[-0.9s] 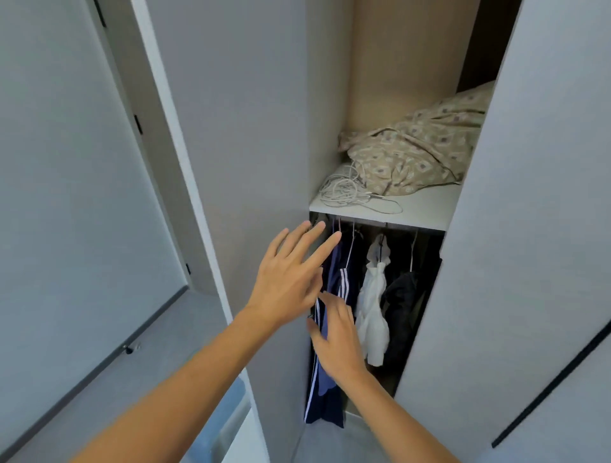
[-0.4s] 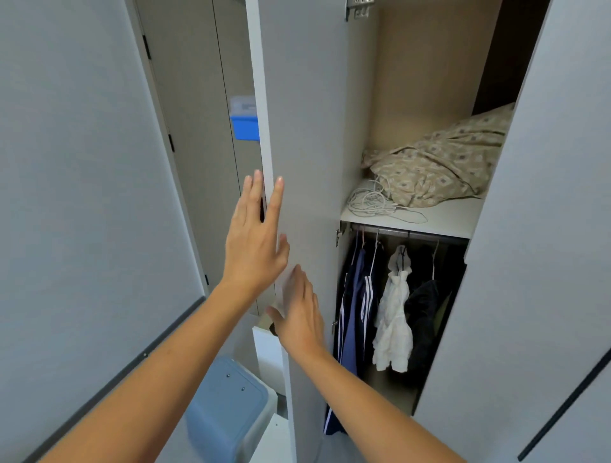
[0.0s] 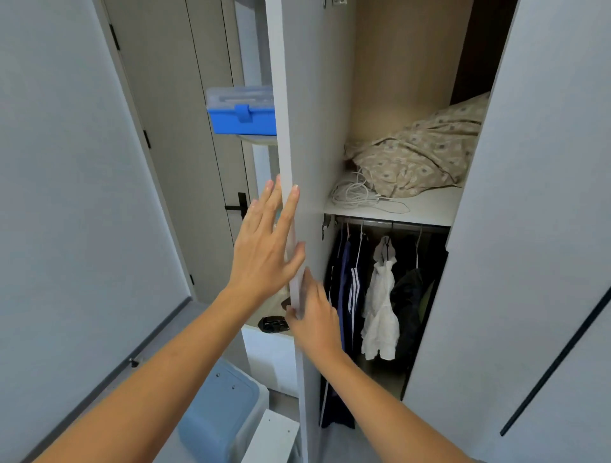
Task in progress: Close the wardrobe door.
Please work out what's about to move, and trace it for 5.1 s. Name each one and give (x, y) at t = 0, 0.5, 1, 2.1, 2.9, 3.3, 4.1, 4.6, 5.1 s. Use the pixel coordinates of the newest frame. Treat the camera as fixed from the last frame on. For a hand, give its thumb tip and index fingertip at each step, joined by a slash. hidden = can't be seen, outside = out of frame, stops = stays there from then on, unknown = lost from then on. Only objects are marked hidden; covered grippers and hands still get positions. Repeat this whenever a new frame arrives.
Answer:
white wardrobe door: (307, 200) (375, 235) (393, 215) (390, 209) (373, 228) (318, 225) (281, 376) stops
left hand: (300, 238)/(290, 186) (442, 238)/(451, 186) (460, 212)/(476, 164) (463, 196)/(465, 167) (425, 238)/(427, 196) (319, 259)/(313, 213) (337, 334)/(341, 306) (354, 396)/(348, 380) (339, 432)/(337, 416)
right hand: (292, 309)/(306, 269) (414, 290)/(421, 291) (442, 255)/(454, 253) (444, 260)/(446, 243) (397, 297)/(410, 297) (302, 311)/(315, 312) (364, 346)/(367, 336) (381, 406)/(378, 390) (352, 434)/(347, 415)

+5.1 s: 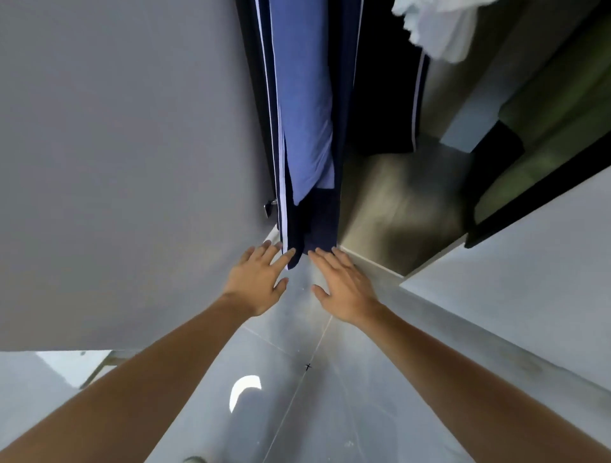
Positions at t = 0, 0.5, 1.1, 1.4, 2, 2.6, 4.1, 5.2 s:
navy track pants with white side stripes: (274, 134) (296, 133) (309, 115) (304, 120) (297, 119) hidden hidden hidden
left hand: (287, 276)/(292, 246) (303, 240)/(310, 213) (317, 216)/(327, 188) (319, 222)/(313, 221) (316, 234)/(316, 214) unknown
right hand: (314, 284)/(313, 248) (319, 242)/(316, 217) (336, 236)/(335, 216) (333, 230)/(333, 216) (337, 234)/(345, 209) (392, 199)/(401, 62) unknown

